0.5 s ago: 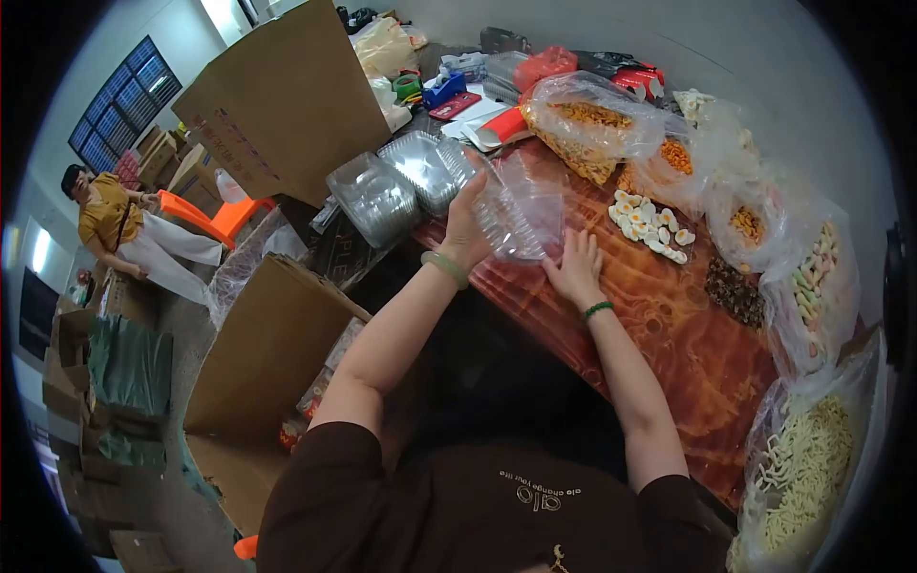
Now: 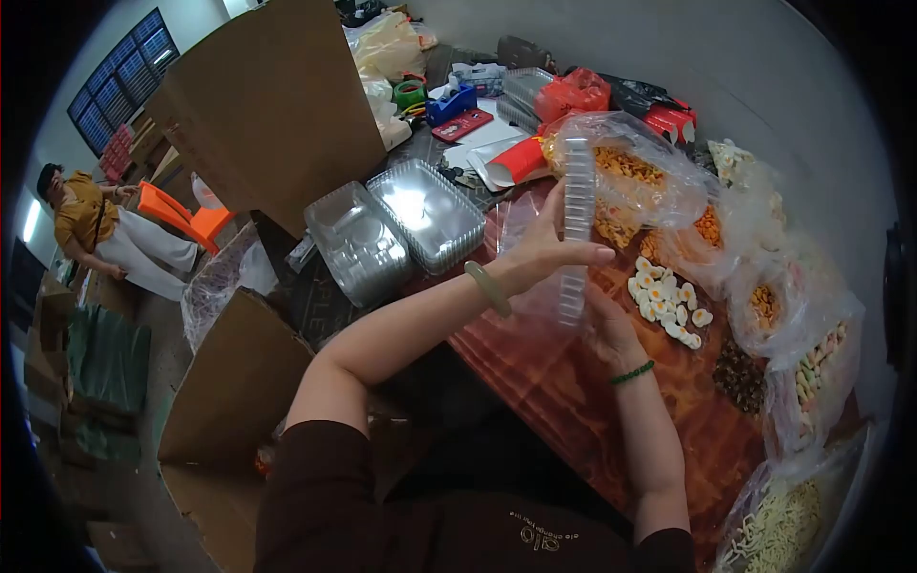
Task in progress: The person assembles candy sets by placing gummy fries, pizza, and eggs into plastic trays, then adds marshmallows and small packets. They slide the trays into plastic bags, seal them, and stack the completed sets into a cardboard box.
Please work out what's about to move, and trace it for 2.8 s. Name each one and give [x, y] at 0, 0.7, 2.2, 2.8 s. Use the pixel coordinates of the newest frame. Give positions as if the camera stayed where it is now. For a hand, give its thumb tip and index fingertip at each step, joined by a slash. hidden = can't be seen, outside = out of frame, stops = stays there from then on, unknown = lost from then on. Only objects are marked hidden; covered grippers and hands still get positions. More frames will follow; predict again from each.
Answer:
clear plastic tray: [576, 232] [557, 265] [499, 286] [512, 286]
green tape roll: [410, 95] [420, 79] [403, 84] [408, 83]
left hand: [606, 249]/[573, 176] [421, 92]/[417, 88] [403, 93]/[398, 89] [403, 91]/[401, 84]
right hand: [584, 280]/[574, 269] [560, 301]/[561, 292] [551, 305]/[548, 293] [553, 288]/[550, 285]

